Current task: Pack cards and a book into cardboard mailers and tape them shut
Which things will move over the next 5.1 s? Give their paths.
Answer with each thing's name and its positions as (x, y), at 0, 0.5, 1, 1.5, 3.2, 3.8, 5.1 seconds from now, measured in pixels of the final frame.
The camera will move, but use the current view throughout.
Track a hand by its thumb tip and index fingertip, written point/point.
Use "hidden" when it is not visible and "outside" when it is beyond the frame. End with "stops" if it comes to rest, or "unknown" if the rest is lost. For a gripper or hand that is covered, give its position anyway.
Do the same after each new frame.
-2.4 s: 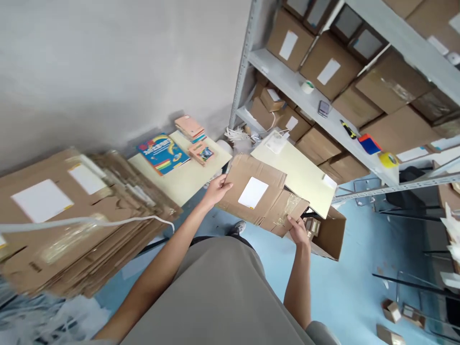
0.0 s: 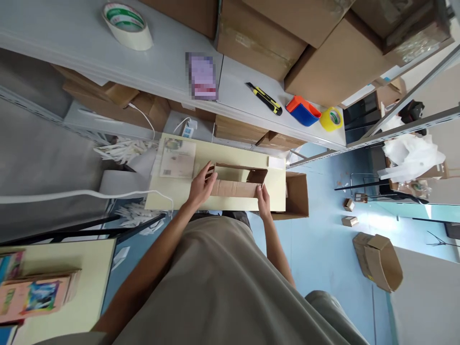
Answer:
brown cardboard mailer with white label: (237, 181) (238, 172) (240, 179) (239, 178) (259, 177) (258, 181) (314, 209)
left hand: (215, 172)/(215, 163) (221, 176)/(210, 159) (221, 176)/(219, 167) (224, 175)/(217, 164) (234, 191)/(233, 174) (228, 202)/(239, 189) (294, 220)/(291, 217)

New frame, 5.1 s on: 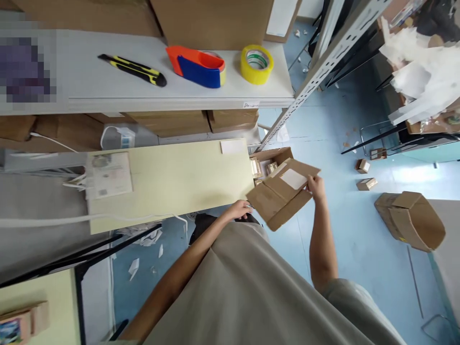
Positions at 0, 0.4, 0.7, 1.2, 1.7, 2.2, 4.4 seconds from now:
brown cardboard mailer with white label: (282, 192) (354, 55) hidden hidden hidden hidden hidden
left hand: (254, 212)/(252, 209) (269, 195)/(268, 188) (229, 202)/(227, 198) outside outside outside outside
right hand: (303, 175)/(306, 181) (334, 113)/(324, 117) (249, 160)/(252, 162) outside/(87, 325) outside outside outside

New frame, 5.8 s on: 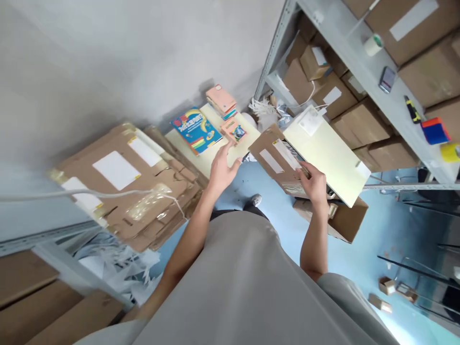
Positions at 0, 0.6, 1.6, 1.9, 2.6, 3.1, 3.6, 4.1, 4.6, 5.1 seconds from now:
brown cardboard mailer with labeled flaps: (280, 161) (360, 158) (377, 141) (375, 143) (377, 144) (370, 143) (372, 145) (374, 144) (372, 147) (354, 148)
left hand: (242, 157)/(236, 140) (332, 143)/(322, 139) (351, 127)/(340, 137) (356, 135)/(347, 136) (355, 138)/(351, 135) (348, 139)/(340, 135) (345, 144)/(343, 139) (341, 144)/(353, 132) (344, 142)/(345, 141) (335, 139)/(333, 141)
right hand: (299, 169)/(297, 162) (363, 184)/(362, 181) (381, 163)/(375, 166) (371, 160)/(360, 161) unknown

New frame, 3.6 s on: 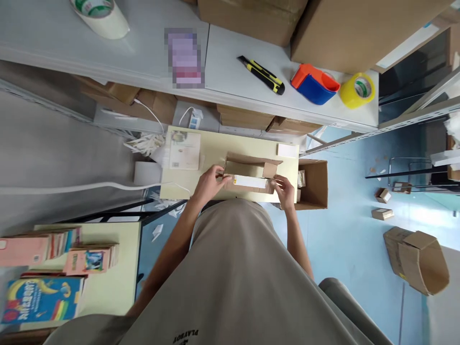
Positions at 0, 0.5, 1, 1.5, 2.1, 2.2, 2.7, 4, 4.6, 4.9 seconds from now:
brown cardboard mailer with labeled flaps: (250, 174) (249, 175) (251, 177) (241, 178) (251, 177) (252, 176) (254, 181) (227, 186) (237, 178) (235, 176)
orange and blue tape dispenser: (315, 84) (315, 84) (315, 84) (315, 84) (315, 84) (315, 84) (314, 86) (240, 178) (241, 190) (242, 176)
left hand: (229, 178)/(226, 168) (228, 176)/(228, 153) (228, 174)/(229, 169) (217, 175)/(220, 172) (229, 169)/(230, 169) (230, 168)/(230, 169) (280, 120)/(281, 118) (219, 167)/(229, 165) (222, 172)/(223, 176) (217, 165)/(218, 170)
right hand: (271, 182)/(274, 174) (271, 178)/(280, 163) (273, 177)/(270, 173) (268, 181)/(268, 179) (272, 173)/(271, 177) (272, 173)/(270, 177) (313, 104)/(319, 95) (235, 188)/(244, 181) (234, 194)/(254, 195) (235, 180)/(259, 185)

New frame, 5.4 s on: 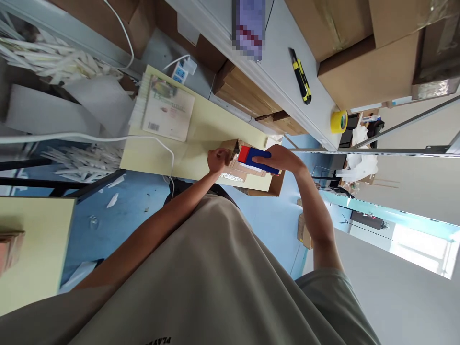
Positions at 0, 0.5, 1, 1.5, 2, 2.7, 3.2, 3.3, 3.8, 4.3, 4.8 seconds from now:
brown cardboard mailer with labeled flaps: (237, 162) (239, 162) (241, 163) (250, 164) (250, 165) (242, 167) (235, 165) (236, 165) (239, 165) (245, 166) (262, 172)
orange and blue tape dispenser: (257, 159) (256, 162) (266, 165) (258, 165) (257, 166) (283, 184) (276, 182) (273, 180) (260, 174) (256, 176) (295, 154)
right hand: (248, 160)/(267, 168) (247, 163)/(264, 167) (260, 167)/(272, 172) (257, 166)/(263, 167) (257, 165)/(258, 163) (283, 182)/(287, 191) (277, 181)/(280, 186) (273, 181)/(275, 183) (262, 177)/(263, 177) (258, 179)/(259, 180) (294, 162)/(295, 160)

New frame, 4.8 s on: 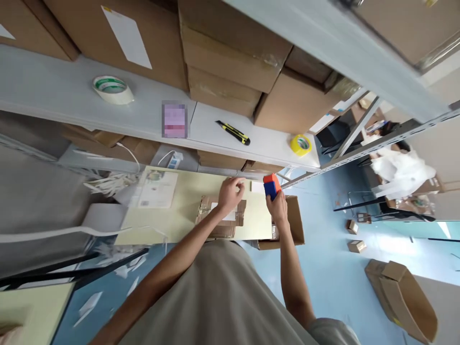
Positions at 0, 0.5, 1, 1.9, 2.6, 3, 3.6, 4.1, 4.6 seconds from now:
brown cardboard mailer with labeled flaps: (220, 217) (220, 217) (225, 214) (224, 193) (221, 202) (221, 191) (222, 195) (222, 203) (221, 197)
orange and blue tape dispenser: (272, 187) (265, 140) stops
left hand: (242, 184)/(246, 180) (259, 168)/(267, 157) (208, 212)/(205, 207) (198, 209)/(200, 204) (201, 200)/(201, 192) (197, 206)/(196, 195) (229, 202)/(230, 199) (213, 217)/(219, 209) (213, 205)/(210, 192)
right hand: (270, 195)/(273, 193) (270, 147)/(272, 140) (242, 210)/(243, 211) (249, 211)/(248, 208) (244, 200)/(244, 199) (246, 205)/(247, 198) (235, 196)/(230, 195) (242, 201)/(235, 195) (240, 201)/(235, 195)

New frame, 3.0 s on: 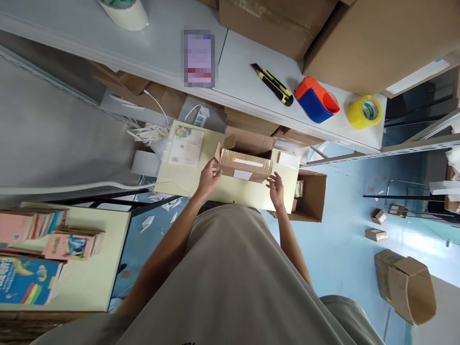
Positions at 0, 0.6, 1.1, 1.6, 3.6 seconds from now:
brown cardboard mailer with labeled flaps: (246, 159) (246, 164) (245, 172) (245, 165) (241, 167)
left hand: (220, 170)/(220, 159) (252, 173)/(254, 168) (235, 184)/(241, 177) (236, 172)/(234, 158) (170, 150)/(176, 149)
right hand: (270, 178)/(272, 171) (260, 167)/(255, 164) (265, 173)/(259, 164) (264, 172)/(259, 165) (179, 149)/(180, 148)

